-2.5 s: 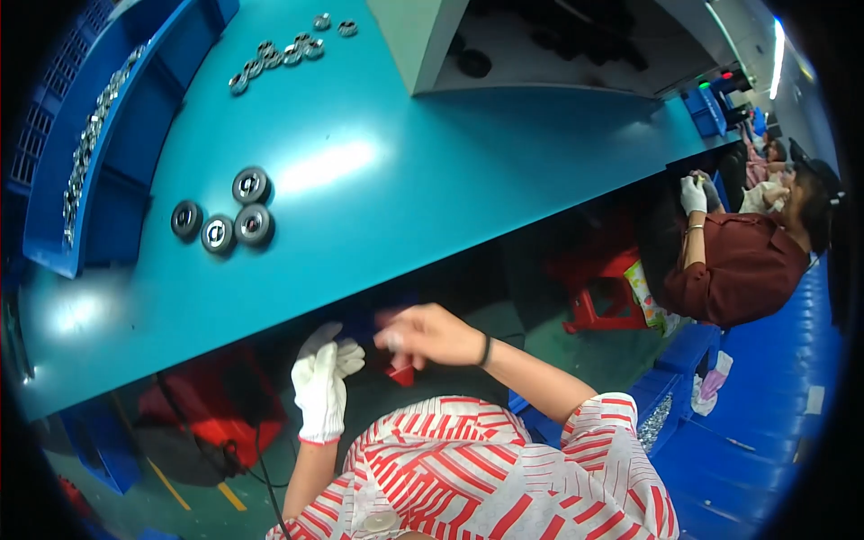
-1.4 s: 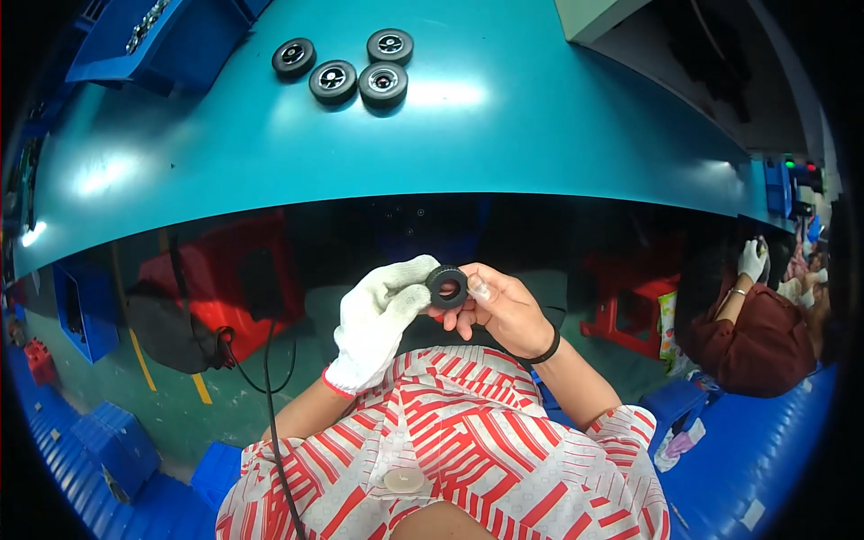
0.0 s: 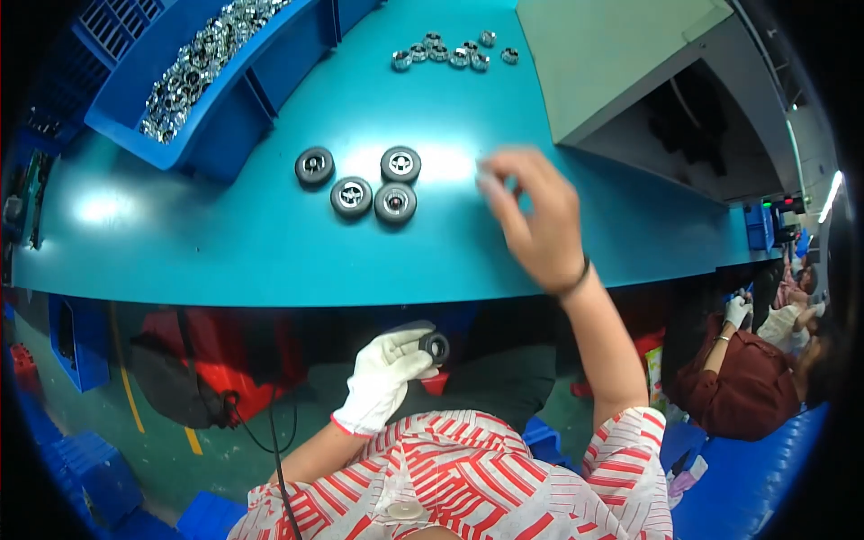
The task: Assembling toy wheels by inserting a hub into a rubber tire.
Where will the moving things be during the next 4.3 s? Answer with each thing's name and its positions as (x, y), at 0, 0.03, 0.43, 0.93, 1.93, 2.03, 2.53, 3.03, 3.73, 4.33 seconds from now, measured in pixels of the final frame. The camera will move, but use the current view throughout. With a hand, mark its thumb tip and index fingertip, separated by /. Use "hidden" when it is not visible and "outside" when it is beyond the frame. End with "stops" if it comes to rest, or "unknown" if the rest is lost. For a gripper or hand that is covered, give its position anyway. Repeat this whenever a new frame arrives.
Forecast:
black rubber tire: (433, 348) (436, 347) (431, 348) (453, 353) (444, 357) (437, 354) (437, 362) (434, 380) (436, 363) (432, 357)
chrome wheel hub: (479, 62) (479, 62) (496, 69) (464, 370) (446, 362) (444, 363) (434, 368) (434, 366) (434, 364) (433, 358)
left hand: (425, 357)/(426, 331) (427, 354)/(429, 330) (422, 351)/(423, 327) (443, 368)/(442, 328) (440, 369)/(436, 339) (437, 366)/(432, 342) (448, 373)/(434, 340) (438, 379)/(435, 364) (441, 370)/(432, 345) (439, 360)/(431, 337)
right hand: (488, 217)/(498, 196) (493, 164)/(500, 142) (498, 70)/(504, 73) (478, 380)/(468, 357) (457, 367)/(457, 358) (450, 369)/(450, 361) (447, 376)/(446, 350) (440, 391)/(440, 364) (442, 382)/(445, 354) (438, 374)/(440, 343)

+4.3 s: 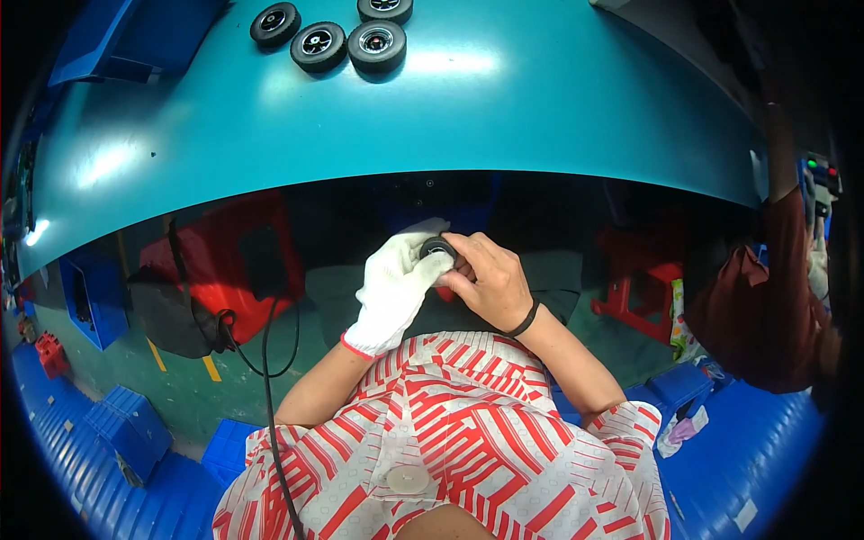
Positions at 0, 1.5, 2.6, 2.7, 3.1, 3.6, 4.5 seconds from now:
left hand: (446, 256)/(437, 230) (438, 254)/(442, 230) (413, 245)/(433, 238) (415, 247)/(433, 238) (404, 230)/(411, 209) (424, 238)/(432, 207) (436, 257)/(447, 228)
right hand: (445, 274)/(447, 235) (456, 275)/(444, 234) (451, 276)/(455, 231) (449, 275)/(453, 231) (460, 243)/(472, 202) outside (486, 260)/(472, 220)

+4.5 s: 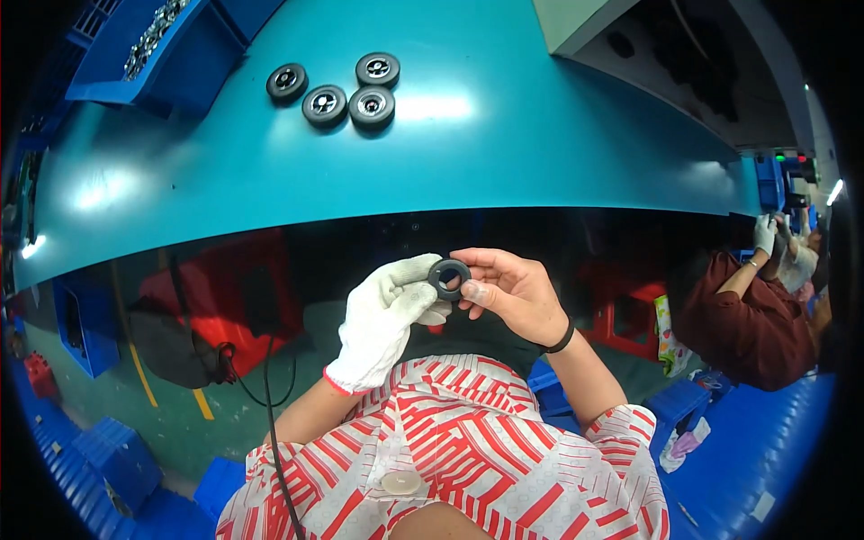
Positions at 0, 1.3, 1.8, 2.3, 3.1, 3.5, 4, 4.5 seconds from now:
black rubber tire: (450, 279) (425, 290) (421, 284) (450, 263) (432, 290) (436, 294) (434, 293) (431, 287)
chrome wheel hub: outside outside outside (465, 272) (449, 291) (443, 298) hidden hidden
left hand: (425, 285)/(434, 261) (425, 307)/(431, 272) (413, 291)/(429, 280) (435, 270)/(450, 257) (442, 297)/(434, 269) (442, 306)/(433, 274) (444, 297)/(435, 274) (439, 289)/(433, 273)
right hand: (470, 287)/(456, 253) (444, 299)/(443, 277) outside (469, 284)/(465, 256) (446, 309)/(445, 272) (453, 305)/(447, 283) (450, 302)/(449, 284) (447, 300)/(447, 281)

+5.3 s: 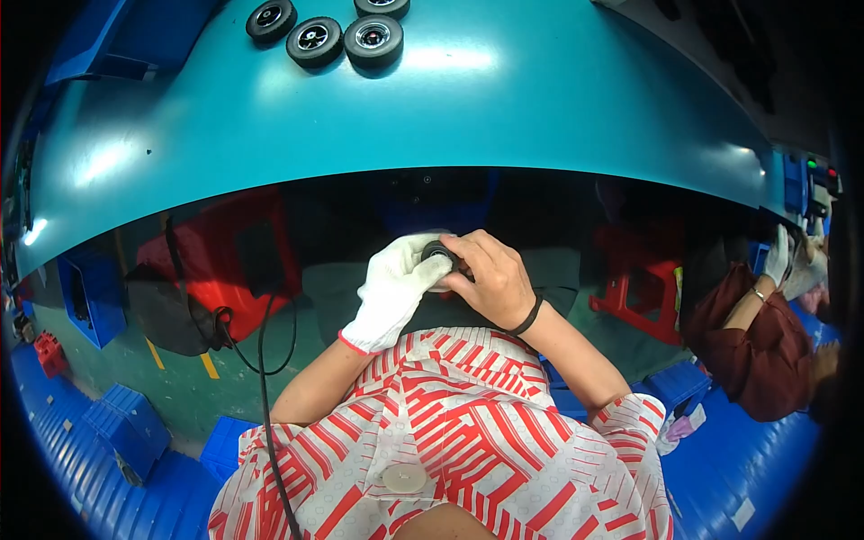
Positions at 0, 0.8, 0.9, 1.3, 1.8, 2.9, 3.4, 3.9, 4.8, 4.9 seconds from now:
left hand: (443, 257)/(442, 235) (447, 266)/(435, 230) (450, 267)/(435, 230) (445, 266)/(438, 229) (442, 271)/(433, 236) (445, 272)/(434, 243) (444, 260)/(438, 233) (437, 257)/(424, 225) (427, 242)/(430, 230) (424, 244)/(428, 232)
right hand: (445, 277)/(447, 237) (446, 272)/(445, 237) (444, 274)/(446, 239) (446, 277)/(452, 237) (446, 285)/(444, 247) (441, 279)/(442, 240) (441, 272)/(444, 234) (458, 241)/(457, 224) (447, 255)/(449, 231) (446, 259)/(447, 235)

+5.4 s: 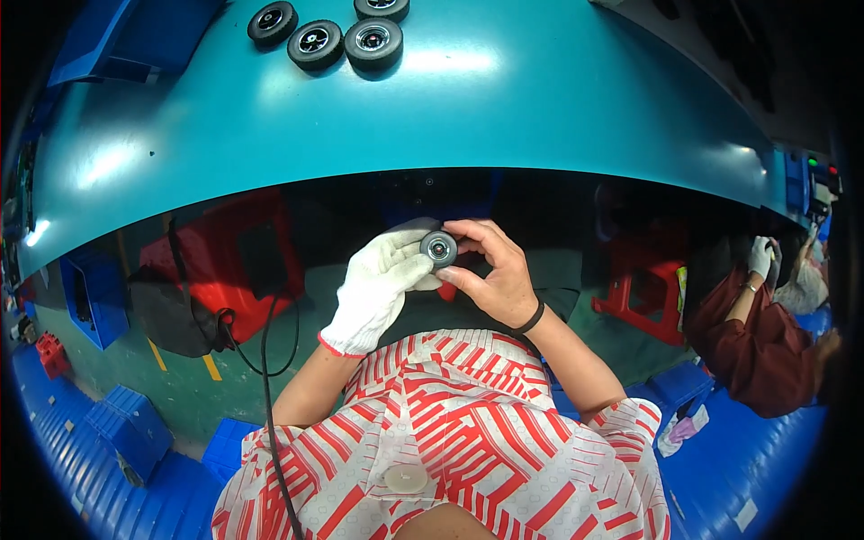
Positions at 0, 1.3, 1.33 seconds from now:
left hand: (425, 254)/(428, 230) (422, 115)/(452, 37) (423, 108)/(458, 36)
right hand: (446, 275)/(450, 227) (624, 17)/(621, 14) (651, 13)/(648, 8)

